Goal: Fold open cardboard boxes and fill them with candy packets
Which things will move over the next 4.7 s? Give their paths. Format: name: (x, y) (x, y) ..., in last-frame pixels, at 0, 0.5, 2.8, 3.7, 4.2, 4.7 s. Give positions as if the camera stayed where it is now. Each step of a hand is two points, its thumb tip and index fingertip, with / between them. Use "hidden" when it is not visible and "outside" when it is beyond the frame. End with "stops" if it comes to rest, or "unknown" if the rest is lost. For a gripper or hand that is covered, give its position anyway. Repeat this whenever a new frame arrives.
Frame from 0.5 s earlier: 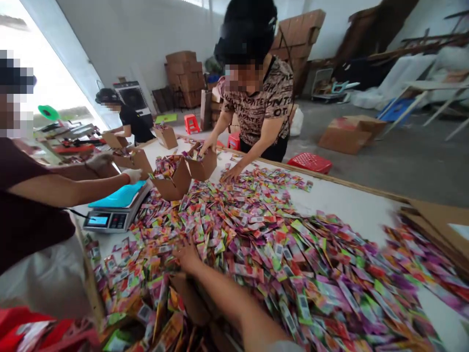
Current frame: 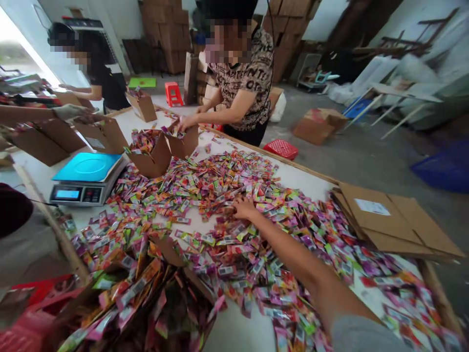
right hand: (232, 221)/(231, 209) (246, 252)/(234, 235) unknown

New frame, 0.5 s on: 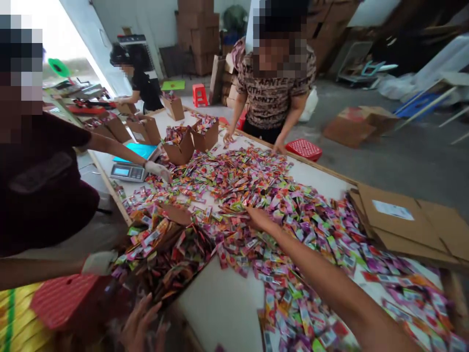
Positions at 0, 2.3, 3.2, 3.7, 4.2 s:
left hand: (159, 317)/(158, 305) outside outside outside/(243, 317) (234, 325)/(223, 286)

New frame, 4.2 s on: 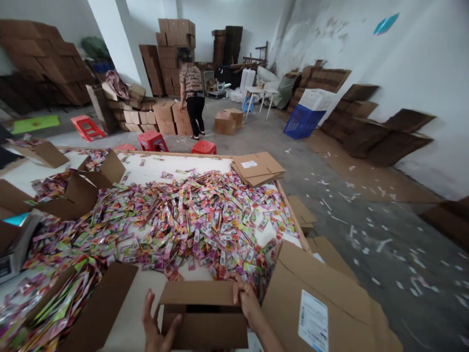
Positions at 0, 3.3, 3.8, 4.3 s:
brown cardboard box with white label: (203, 313) hidden hidden (9, 349)
bunch of colorful candy packets: hidden (194, 239) (159, 258) (126, 300)
right hand: (231, 288)/(235, 299) (199, 237)/(198, 232) (147, 280)/(155, 254) (92, 327)/(114, 292)

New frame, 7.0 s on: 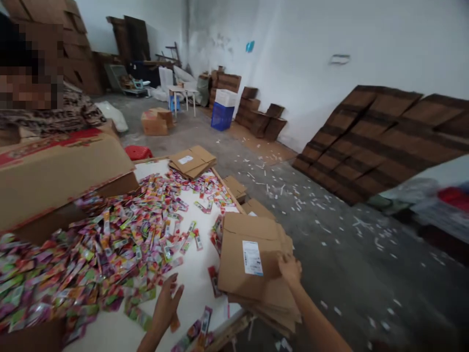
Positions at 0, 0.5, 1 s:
flattened cardboard box with white label: (253, 259) (253, 248) (240, 225)
right hand: (280, 253)/(286, 252) (269, 237)/(270, 234) (191, 208)/(190, 213)

